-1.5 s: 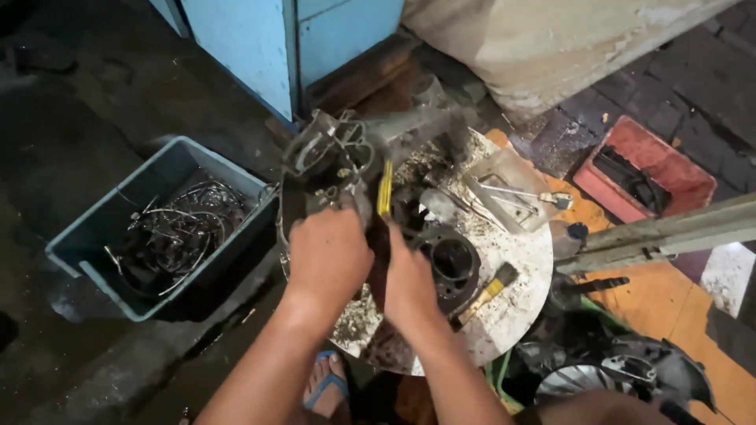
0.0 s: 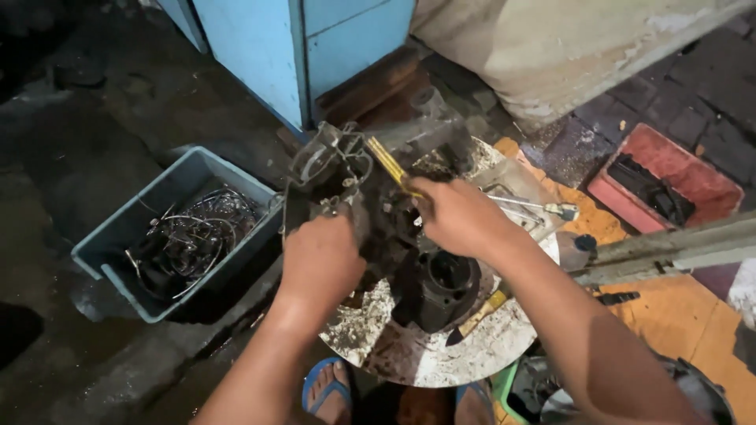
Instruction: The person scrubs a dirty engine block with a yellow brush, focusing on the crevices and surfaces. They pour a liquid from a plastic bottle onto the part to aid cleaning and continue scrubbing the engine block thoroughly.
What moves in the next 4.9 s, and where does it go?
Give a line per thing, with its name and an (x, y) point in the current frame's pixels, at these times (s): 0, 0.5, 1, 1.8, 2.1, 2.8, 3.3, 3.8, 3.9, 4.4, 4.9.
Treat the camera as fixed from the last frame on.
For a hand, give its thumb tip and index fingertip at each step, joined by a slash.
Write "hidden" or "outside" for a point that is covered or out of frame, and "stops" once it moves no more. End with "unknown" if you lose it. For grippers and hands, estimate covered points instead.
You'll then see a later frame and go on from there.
yellow wire brush: (405, 182) (397, 180) (398, 182) (388, 166) (388, 203) (392, 137) (385, 195) (419, 171) (400, 192) (393, 205) (388, 199)
left hand: (348, 257)/(339, 250) (352, 255)/(345, 247) (357, 256)/(347, 241) (355, 256)/(344, 237) (352, 255)/(346, 246) (353, 254)/(348, 238) (351, 251)/(349, 231) (348, 259)/(343, 235) (346, 256)/(340, 224) (347, 262)/(341, 250) (343, 265)/(341, 256)
right hand: (421, 217)/(407, 196) (414, 230)/(402, 194) (411, 224)/(404, 196) (389, 191)/(392, 171) (382, 231)/(386, 209) (399, 166)/(407, 150) (367, 233)/(376, 195) (414, 176)/(416, 167) (391, 200)/(395, 191) (370, 222)/(372, 210) (384, 219)/(380, 197)

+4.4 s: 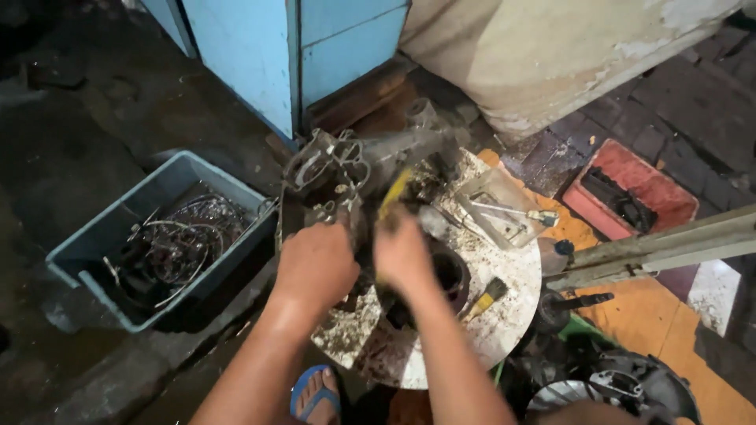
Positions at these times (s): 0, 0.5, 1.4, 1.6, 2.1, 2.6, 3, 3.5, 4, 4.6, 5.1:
yellow wire brush: (389, 209) (385, 203) (395, 181) (381, 222) (391, 217) (372, 215) (378, 235) (379, 259) (381, 237) (387, 237) (410, 173)
left hand: (344, 264)/(337, 253) (341, 266)/(337, 258) (339, 263)/(334, 263) (344, 260)/(335, 259) (346, 268)/(335, 231) (343, 258)/(334, 257) (342, 265)/(336, 239) (344, 260)/(335, 261) (340, 259)/(336, 267) (334, 270)/(327, 274) (335, 267)/(331, 271)
right hand: (367, 225)/(367, 214) (382, 222)/(376, 201) (386, 210)/(388, 183) (376, 273)/(369, 233) (388, 228)/(390, 208) (373, 295)/(367, 241) (382, 265)/(372, 229) (390, 281)/(382, 264) (377, 251)/(371, 233) (386, 232)/(392, 218) (418, 218)/(416, 177)

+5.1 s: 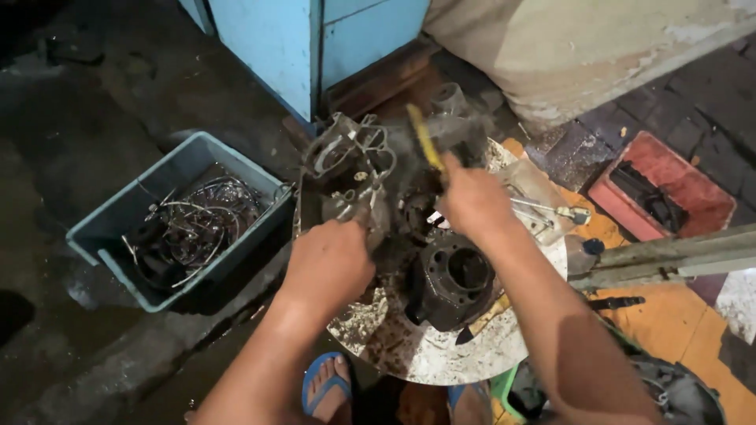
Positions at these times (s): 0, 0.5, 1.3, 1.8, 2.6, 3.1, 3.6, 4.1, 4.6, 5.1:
yellow wire brush: (436, 159) (454, 126) (490, 121) (473, 133) (462, 152) (486, 151) (465, 161) (481, 158) (471, 172) (467, 159)
left hand: (356, 257)/(351, 260) (358, 263)/(346, 262) (343, 260)/(357, 229) (352, 265)/(346, 258) (363, 264)/(354, 242) (360, 261)/(342, 258) (351, 264)/(355, 242) (363, 264)/(345, 251) (368, 261)/(350, 243) (367, 259)/(350, 254)
right hand: (442, 208)/(441, 164) (462, 149)/(458, 131) (492, 140)/(494, 118) (459, 165)/(468, 134) (448, 195)/(459, 156) (479, 173)/(489, 149) (459, 173)/(465, 152) (470, 162)/(480, 155) (450, 182)/(460, 167) (458, 162)/(469, 148)

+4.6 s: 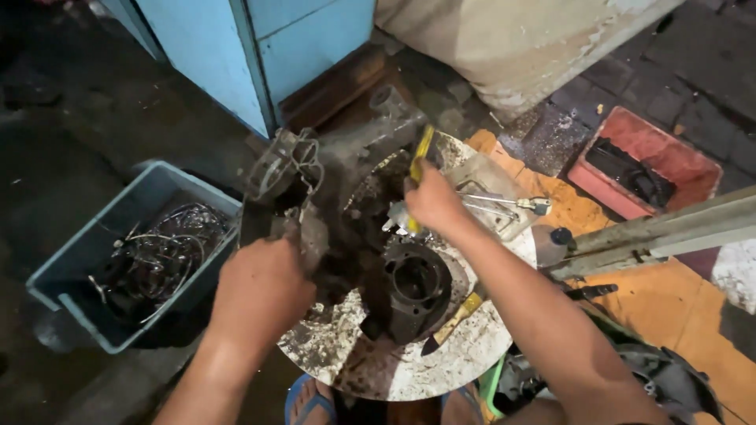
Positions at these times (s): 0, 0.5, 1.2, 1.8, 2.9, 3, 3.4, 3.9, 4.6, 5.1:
yellow wire brush: (417, 174) (415, 161) (368, 160) (336, 246) (412, 209) (428, 214) (479, 223) (535, 212) (414, 175) (279, 177)
clear plastic bottle with dark cap: (549, 244) (549, 244) (549, 244) (549, 244) (549, 244) (549, 244) (549, 245) (660, 232) (498, 192) (487, 105)
left hand: (304, 282)/(288, 264) (303, 280)/(287, 276) (302, 277)/(292, 272) (304, 263)/(294, 251) (413, 218)/(417, 228) (434, 221)/(435, 229) (489, 239)/(477, 242) (553, 244)/(536, 230) (510, 206)/(444, 172) (294, 205)/(292, 200)
right hand: (394, 187)/(409, 170) (404, 165)/(417, 149) (352, 188)/(360, 161) (322, 283)/(324, 233) (491, 232)/(457, 213) (560, 175)/(553, 162) (541, 250)/(546, 228) (661, 208)/(694, 193) (488, 249)/(528, 144) (445, 113)/(389, 93)

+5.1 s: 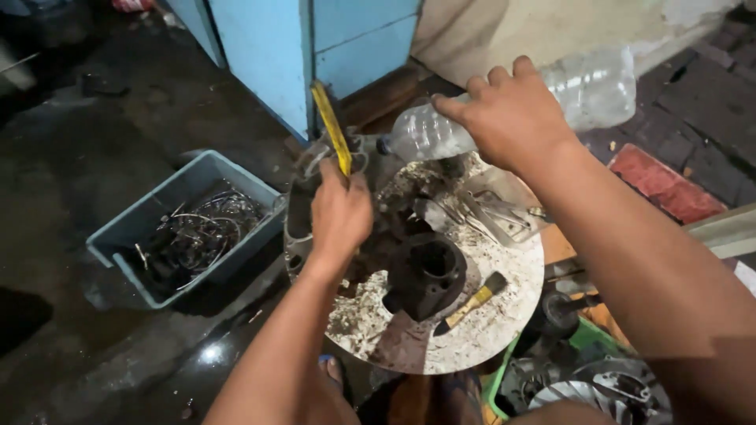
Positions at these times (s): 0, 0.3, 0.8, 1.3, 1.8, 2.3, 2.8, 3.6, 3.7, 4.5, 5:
yellow wire brush: (343, 156) (336, 166) (341, 169) (348, 170) (339, 166) (321, 166) (329, 168) (341, 170) (343, 170) (578, 221) (592, 235)
clear plastic bottle with dark cap: (520, 109) (505, 82) (510, 87) (576, 96) (540, 140) (523, 200) (511, 232) (521, 213) (542, 222) (662, 218) (634, 226)
left hand: (353, 178)/(348, 177) (343, 181)/(338, 175) (347, 187)/(332, 170) (353, 188)/(342, 177) (346, 183)/(337, 174) (328, 181)/(325, 178) (334, 188)/(330, 178) (347, 190)/(341, 177) (349, 188)/(342, 175) (586, 233)/(583, 232) (603, 242)/(591, 241)
right hand: (481, 119)/(437, 100) (463, 115)/(418, 94) (461, 115)/(431, 95) (530, 118)/(504, 86) (525, 160)/(462, 124) (490, 211)/(430, 186) (471, 245)/(425, 212) (482, 225)/(449, 206) (507, 241)/(473, 197) (604, 241)/(670, 212) (594, 249)/(649, 233)

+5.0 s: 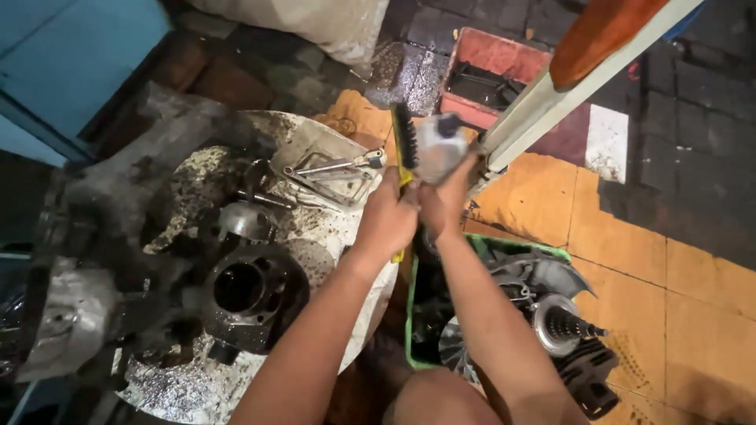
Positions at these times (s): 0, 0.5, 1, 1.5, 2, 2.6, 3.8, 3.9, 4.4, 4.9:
yellow wire brush: (405, 177) (394, 179) (407, 190) (402, 209) (264, 205) (123, 195) (137, 252) (128, 239) (154, 230) (169, 278)
clear plastic bottle with dark cap: (437, 151) (414, 167) (407, 177) (399, 188) stops
dirty grey engine block: (106, 224) (106, 224) (106, 224) (106, 224) (106, 224) (120, 242) (123, 236) (126, 239) (116, 241) (121, 236)
left hand: (414, 183)/(410, 181) (405, 187)/(399, 185) (418, 199)/(414, 195) (410, 221)/(410, 218) (268, 250)/(272, 230) (78, 331)/(87, 327) (89, 339)/(106, 327) (92, 341)/(106, 336) (79, 349)/(89, 350) (83, 351)/(97, 331)
right hand: (425, 183)/(468, 142) (393, 185)/(431, 169) (404, 199)/(420, 184) (420, 218)/(431, 191) (285, 224)/(268, 185) (160, 228)/(148, 194) (138, 273)/(153, 258) (129, 259)/(144, 243) (143, 242)/(155, 236) (127, 268)/(175, 244)

